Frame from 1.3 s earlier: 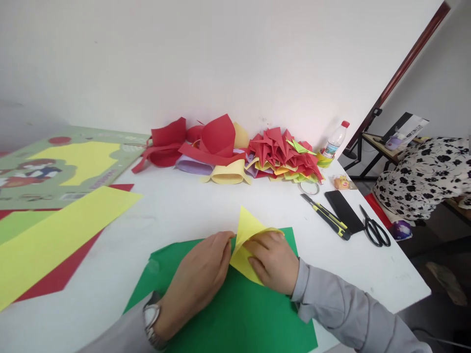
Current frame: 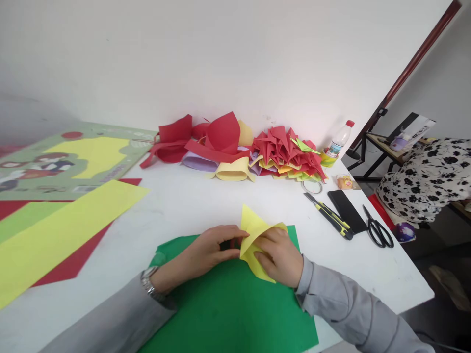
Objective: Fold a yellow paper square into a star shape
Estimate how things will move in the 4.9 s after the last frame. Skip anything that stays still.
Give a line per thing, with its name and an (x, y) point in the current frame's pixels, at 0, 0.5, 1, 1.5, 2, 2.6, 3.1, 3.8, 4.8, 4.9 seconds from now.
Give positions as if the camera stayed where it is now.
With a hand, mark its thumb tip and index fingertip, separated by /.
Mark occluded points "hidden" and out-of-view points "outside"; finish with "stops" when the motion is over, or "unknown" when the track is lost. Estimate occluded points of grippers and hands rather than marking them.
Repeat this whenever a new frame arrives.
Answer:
left hand: (243, 250)/(248, 243) (243, 251)/(248, 246) (252, 245)/(247, 244) (251, 237)/(250, 238) (253, 237)/(248, 248) stops
right hand: (256, 254)/(246, 246) (255, 254)/(246, 250) (259, 248)/(252, 252) (255, 249)/(258, 249) (254, 241)/(252, 245) (256, 235)/(250, 243) (255, 235)/(251, 242) (256, 236)/(255, 244) (257, 227)/(265, 230) (257, 227)/(264, 229)

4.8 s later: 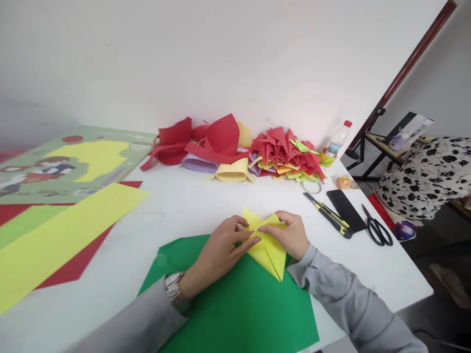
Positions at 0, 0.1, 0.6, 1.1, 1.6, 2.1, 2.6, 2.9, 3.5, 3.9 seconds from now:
left hand: (257, 236)/(253, 245) (257, 236)/(256, 241) (255, 230)/(248, 237) (252, 231)/(255, 218) (253, 233)/(256, 218) (255, 229)/(264, 212) (260, 224)/(268, 211) (261, 224)/(267, 211) (262, 226)/(269, 212) (262, 226)/(270, 213)
right hand: (257, 227)/(265, 230) (258, 227)/(264, 229) (265, 220)/(264, 218) (267, 217)/(265, 214) (267, 220)/(267, 214) (268, 215)/(263, 213) (273, 211)/(265, 208) (273, 209)/(266, 205) stops

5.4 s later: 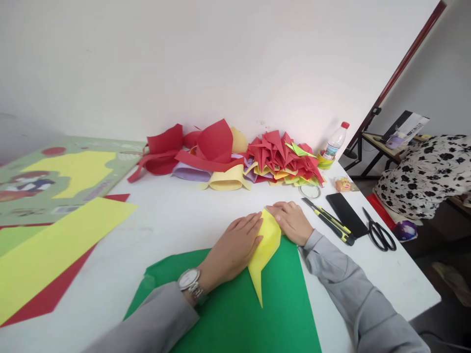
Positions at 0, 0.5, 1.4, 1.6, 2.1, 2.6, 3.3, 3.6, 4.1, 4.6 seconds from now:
folded yellow paper: (265, 246) (264, 249) (265, 256) (265, 256) (267, 256) (265, 256) stops
left hand: (260, 236)/(265, 221) (261, 237)/(266, 219) (268, 246)/(271, 244) (269, 250)/(274, 250) (264, 242)/(269, 229) (263, 241)/(268, 226) (261, 243)/(262, 220) (261, 244)/(262, 223) (260, 244)/(260, 221) (254, 236)/(258, 217)
right hand: (274, 216)/(266, 208) (278, 234)/(269, 224) (289, 237)/(274, 234) (284, 245)/(274, 229) unknown

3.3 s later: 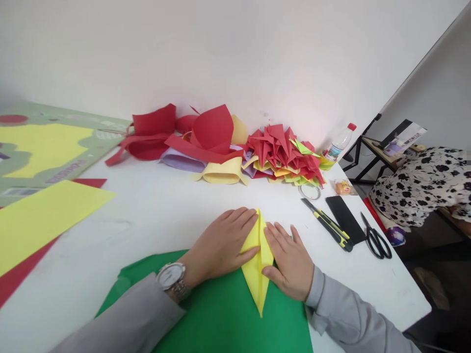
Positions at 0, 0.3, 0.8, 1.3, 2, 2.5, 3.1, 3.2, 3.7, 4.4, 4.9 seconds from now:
left hand: (256, 245)/(259, 220) (257, 246)/(258, 223) (256, 245)/(257, 221) (250, 236)/(255, 215) (252, 238)/(262, 219) (253, 238)/(262, 221) (261, 255)/(263, 222) (262, 260)/(263, 222) stops
right hand: (258, 269)/(263, 230) (258, 269)/(263, 231) (257, 270)/(262, 231) (255, 273)/(260, 232) (255, 274)/(261, 232) (254, 274)/(260, 233) (253, 284)/(261, 234) (252, 288)/(262, 233) (248, 309)/(260, 238) (250, 315)/(256, 242) (253, 304)/(259, 242)

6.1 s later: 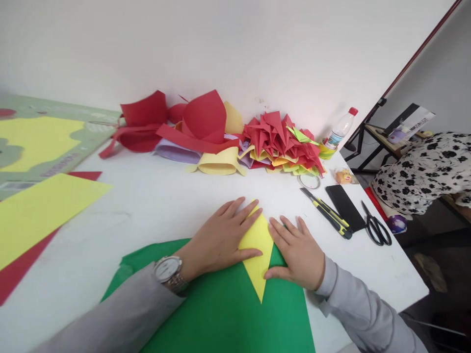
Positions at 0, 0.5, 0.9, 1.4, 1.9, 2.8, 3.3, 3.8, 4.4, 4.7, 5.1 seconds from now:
folded yellow paper: (257, 249) (257, 250) (255, 249) (252, 249) (253, 241) (258, 248) (262, 264) (268, 271) (269, 277) (270, 275) (273, 273)
left hand: (262, 252)/(261, 212) (263, 253)/(256, 211) (253, 229)/(250, 214) (250, 237)/(258, 218) (242, 267)/(255, 250) (250, 246)/(246, 219) (257, 248)/(255, 222) (273, 260)/(266, 270) (272, 269)/(251, 279) (274, 267)/(255, 276) (277, 264)/(262, 273)
right hand: (261, 274)/(266, 227) (255, 284)/(259, 233) (256, 280)/(258, 233) (260, 255)/(265, 223) (261, 257)/(264, 224) (269, 241)/(275, 210) (267, 244)/(277, 210) (277, 227)/(269, 230) (281, 220)/(276, 224) (285, 218)/(282, 225) (298, 217)/(293, 227)

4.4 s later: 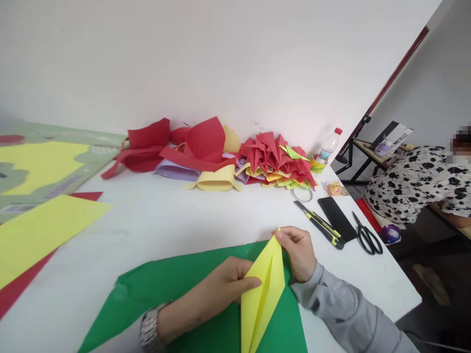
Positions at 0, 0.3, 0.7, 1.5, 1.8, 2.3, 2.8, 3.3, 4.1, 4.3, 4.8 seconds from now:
folded yellow paper: (263, 289) (265, 287) (268, 286) (265, 290) (260, 301) (258, 301) (257, 301) (255, 302) (256, 296) stops
left hand: (267, 282)/(246, 294) (269, 279)/(250, 290) (271, 276)/(257, 287) (270, 268)/(252, 288) (268, 266)/(248, 288) (272, 276)/(253, 291) (272, 276)/(254, 294) (272, 277)/(254, 294) (272, 270)/(261, 287) (274, 271)/(262, 288) (272, 268)/(263, 283)
right hand: (275, 232)/(270, 237) (279, 230)/(276, 238) (290, 228)/(287, 238) (286, 231)/(283, 242) (274, 241)/(273, 253) (273, 240)/(272, 251) (273, 238)/(273, 250) (271, 235)/(270, 248) (271, 234)/(273, 252) (270, 234)/(278, 255) (269, 239)/(276, 260)

